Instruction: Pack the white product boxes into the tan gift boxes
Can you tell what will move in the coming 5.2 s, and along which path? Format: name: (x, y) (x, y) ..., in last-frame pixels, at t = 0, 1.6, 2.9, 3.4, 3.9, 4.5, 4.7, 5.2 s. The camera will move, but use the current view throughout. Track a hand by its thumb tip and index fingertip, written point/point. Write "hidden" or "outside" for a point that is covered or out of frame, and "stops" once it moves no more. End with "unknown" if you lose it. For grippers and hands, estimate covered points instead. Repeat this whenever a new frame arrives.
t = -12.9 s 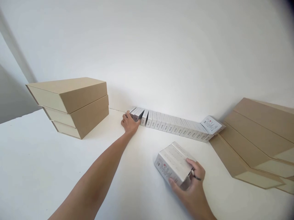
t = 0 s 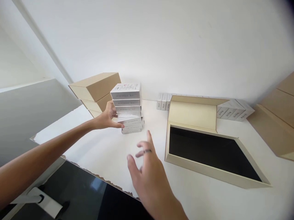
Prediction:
white tea box: (126, 91) (127, 91) (240, 187) (220, 191) (192, 154) (187, 155) (185, 155) (181, 155)
white tea box: (127, 102) (128, 100) (222, 187) outside outside outside outside (179, 140)
left hand: (123, 126)/(120, 103) (116, 102)/(128, 80) (208, 191)/(265, 173) outside/(203, 156) (194, 167)/(183, 145) (202, 191)/(219, 156) outside/(232, 164) (177, 149)/(179, 134)

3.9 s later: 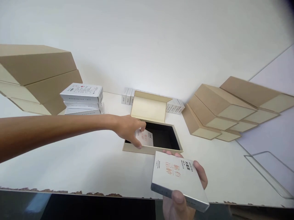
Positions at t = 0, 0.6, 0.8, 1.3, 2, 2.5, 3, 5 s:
white tea box: (145, 139) (141, 140) (139, 140) (136, 141) hidden hidden hidden hidden
white tea box: (178, 178) (170, 180) (169, 176) (136, 128) (137, 136) stops
white tea box: (82, 92) (82, 92) (82, 92) (82, 92) (82, 92) (82, 92) (116, 108) (158, 142)
white tea box: (83, 104) (83, 104) (83, 104) (83, 104) (83, 104) (83, 104) (83, 104) (118, 108)
left hand: (144, 148)/(140, 133) (147, 164)/(162, 137) (139, 185)/(165, 140) (132, 136)/(137, 123) (139, 156)/(154, 136) (93, 101)/(104, 82) (123, 114)/(134, 97) (118, 111)/(128, 97)
right hand: (176, 189)/(197, 163) (171, 191)/(190, 168) (164, 193)/(187, 161) (179, 173)/(180, 155) (155, 155)/(167, 147) (157, 155)/(170, 152) (156, 157)/(168, 153) unknown

